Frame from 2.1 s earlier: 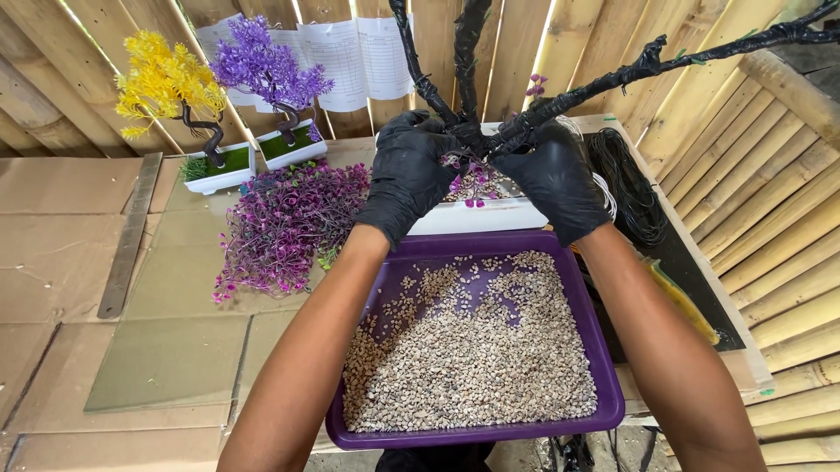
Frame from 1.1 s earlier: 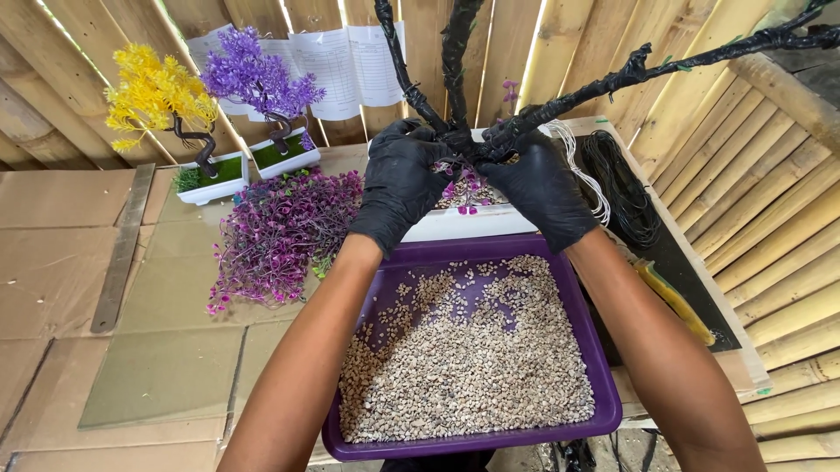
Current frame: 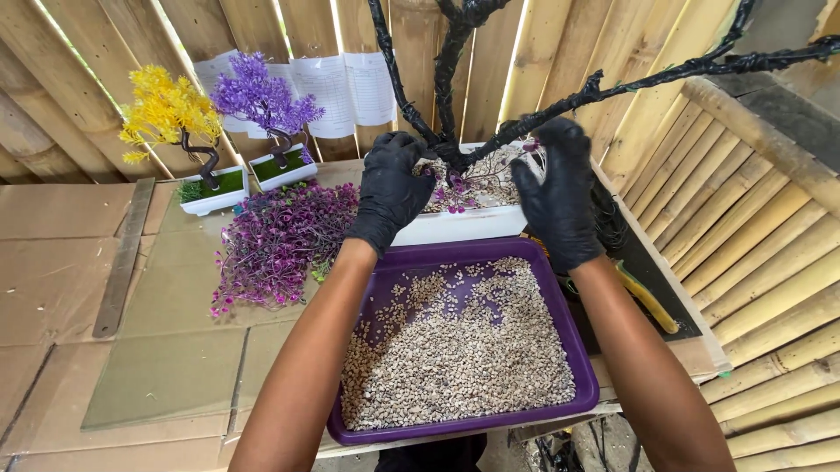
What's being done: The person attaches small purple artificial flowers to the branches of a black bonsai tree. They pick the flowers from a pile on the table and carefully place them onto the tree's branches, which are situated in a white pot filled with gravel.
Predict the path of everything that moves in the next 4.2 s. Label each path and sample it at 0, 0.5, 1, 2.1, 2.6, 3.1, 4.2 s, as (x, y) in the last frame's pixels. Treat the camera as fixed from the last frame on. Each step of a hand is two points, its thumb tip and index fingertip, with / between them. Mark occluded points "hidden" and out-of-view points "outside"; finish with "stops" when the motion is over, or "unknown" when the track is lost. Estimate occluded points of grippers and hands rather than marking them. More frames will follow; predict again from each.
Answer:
left hand: (432, 172)/(432, 151) (372, 149)/(380, 138) (306, 242)/(296, 212) (215, 156)/(209, 160) (266, 193)/(270, 188) (287, 238)/(272, 213) (268, 264)/(265, 242)
right hand: (517, 161)/(533, 137) (556, 179)/(561, 156) (558, 199)/(571, 189) (552, 217)/(556, 207) (550, 218)/(557, 206) (539, 218)/(554, 204) (353, 320)/(352, 296)

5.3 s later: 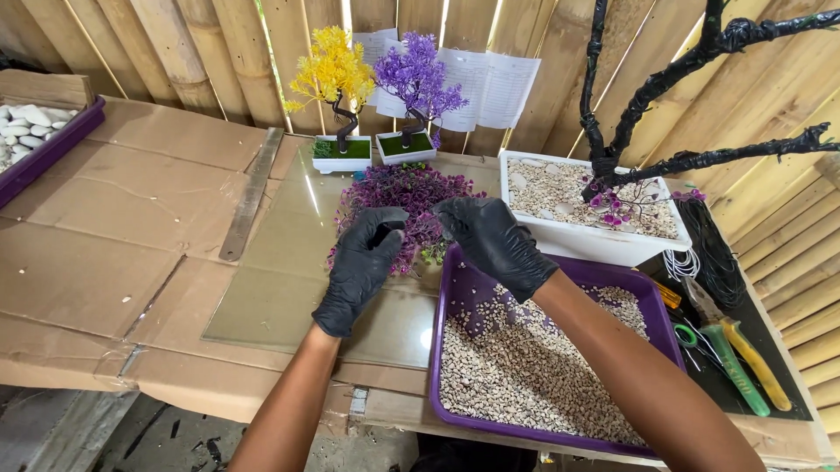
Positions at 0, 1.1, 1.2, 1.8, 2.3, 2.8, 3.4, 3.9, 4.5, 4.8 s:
purple flower sprig: (417, 229) (419, 228) (422, 232) (467, 268) (553, 315) (685, 322) (735, 193) (699, 176) stops
left hand: (407, 227)/(404, 212) (404, 227)/(415, 240) (406, 233)/(414, 253) (426, 284)/(433, 271) (528, 314)/(533, 308) (689, 330)/(690, 325) (571, 190)/(569, 170) (605, 185)/(612, 149) (610, 171)/(619, 160) (614, 170)/(622, 163)
right hand: (441, 223)/(434, 210) (420, 241)/(418, 204) (414, 236)/(414, 200) (493, 233)/(490, 230) (704, 283)/(686, 249) (672, 327)/(667, 305) (684, 189)/(703, 180) (652, 178)/(667, 170) stops

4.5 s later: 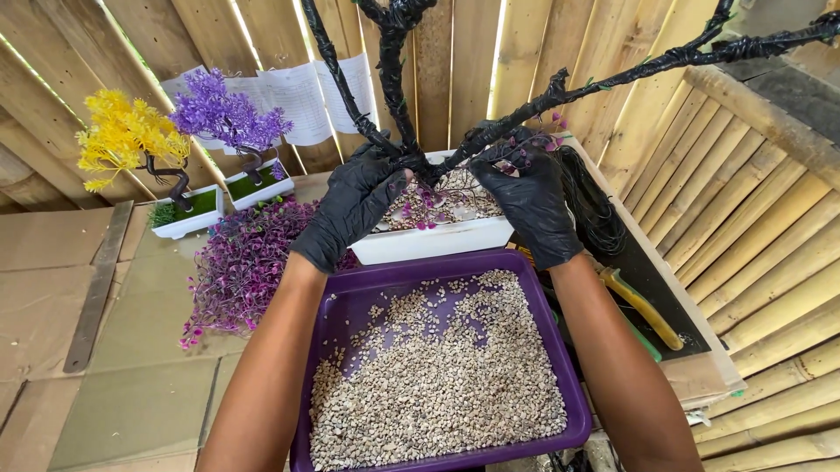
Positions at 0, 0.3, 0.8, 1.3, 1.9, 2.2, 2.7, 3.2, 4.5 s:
purple flower sprig: (514, 148) (516, 150) (512, 150) (510, 151) (511, 160) (514, 170) stops
left hand: (409, 171)/(418, 156) (408, 171)/(419, 160) (407, 167)/(412, 168) (406, 171)/(411, 177) (411, 173)/(413, 172) (382, 170)/(387, 154) (249, 269)/(242, 243) (284, 294)/(274, 289) (283, 465)/(288, 446)
right hand: (461, 163)/(470, 153) (457, 160)/(467, 151) (459, 167)/(468, 155) (456, 165)/(468, 157) (455, 174)/(472, 156) (485, 221)/(512, 176) (532, 309)/(539, 305) (461, 361)/(454, 352) outside/(528, 419)

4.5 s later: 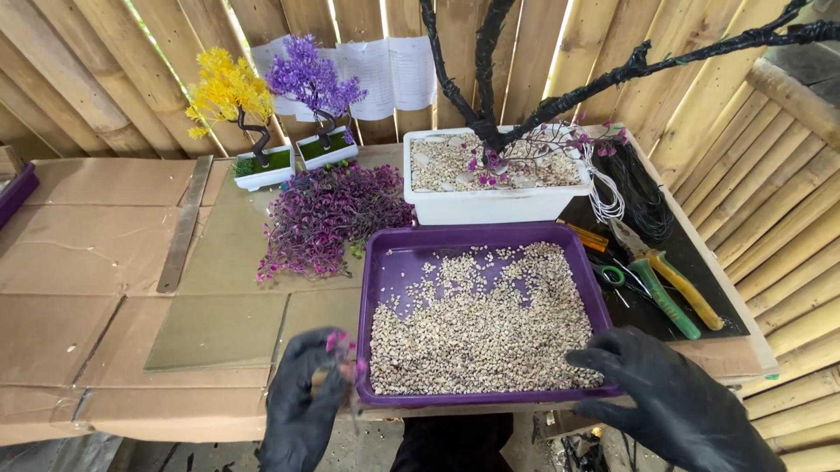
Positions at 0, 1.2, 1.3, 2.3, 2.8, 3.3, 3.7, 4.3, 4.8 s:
purple flower sprig: (344, 364) (325, 387) (337, 368) (301, 353) (439, 285) (429, 289) (417, 211) (432, 147) (432, 140)
left hand: (352, 368)/(356, 354) (331, 388)/(330, 393) (335, 366)/(339, 372) (300, 354)/(305, 354) (437, 289)/(434, 284) (465, 297)/(445, 310) (455, 216)/(445, 218) (467, 154)/(456, 153) (455, 150)/(448, 148)
right hand: (581, 410)/(566, 361) (622, 392)/(628, 367) (615, 373)/(611, 353) (599, 414)/(601, 356) (495, 331)/(490, 299) (498, 291)/(493, 287) (518, 203)/(509, 188) (495, 183)/(510, 166) (494, 174)/(502, 166)

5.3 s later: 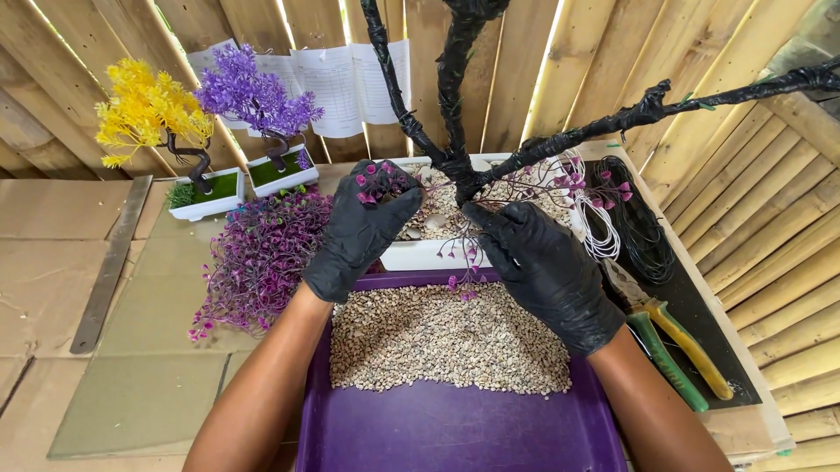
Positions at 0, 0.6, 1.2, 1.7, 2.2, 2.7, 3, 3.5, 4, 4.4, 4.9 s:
purple flower sprig: (394, 184) (393, 183) (401, 161) (399, 162) (400, 166) (398, 168) (399, 168) (403, 162) (410, 156) stops
left hand: (430, 194)/(422, 185) (400, 172)/(409, 180) (421, 167)/(414, 163) (414, 173)/(415, 169) (401, 170)/(403, 171) (400, 171)/(402, 170) (409, 176)/(413, 175) (413, 177)/(417, 176) (442, 177)/(435, 173) (441, 175)/(431, 166) (441, 169)/(425, 160)
right hand: (479, 236)/(465, 213) (478, 230)/(467, 207) (480, 235)/(465, 211) (483, 236)/(467, 209) (487, 235)/(470, 210) (484, 233)/(469, 208) (485, 233)/(469, 209) (481, 230)/(475, 213) (481, 231)/(469, 207) (486, 209)/(476, 180) (490, 220)/(473, 177)

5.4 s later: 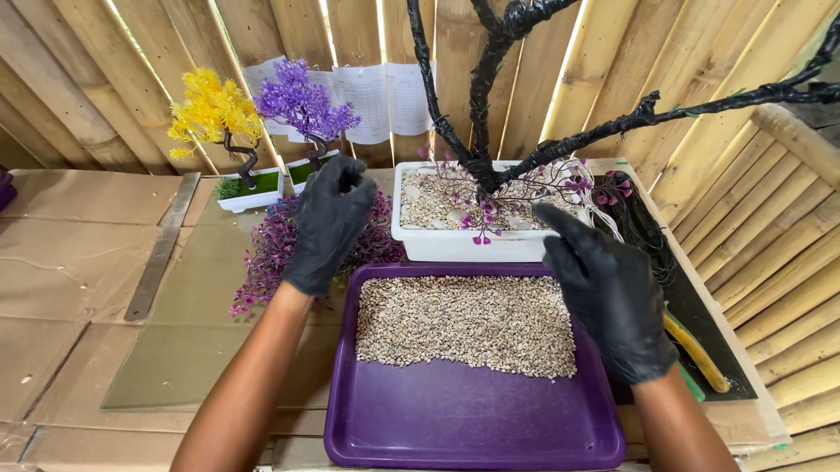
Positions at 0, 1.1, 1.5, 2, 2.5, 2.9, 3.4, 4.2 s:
purple flower sprig: hidden hidden hidden (293, 263) (302, 297) (416, 298) (438, 352) (379, 161)
left hand: (376, 182)/(366, 171) (310, 304)/(306, 289) (336, 245)/(333, 240) (292, 256)/(285, 253) (265, 286)/(258, 308) (384, 336)/(372, 356) (414, 382)/(418, 358) (431, 186)/(425, 184)
right hand: (548, 244)/(537, 211) (499, 355)/(490, 324) (505, 356)/(495, 330) (501, 370)/(500, 340) (494, 378)/(479, 337) (423, 358)/(422, 316) (426, 362)/(425, 359) (525, 198)/(523, 174)

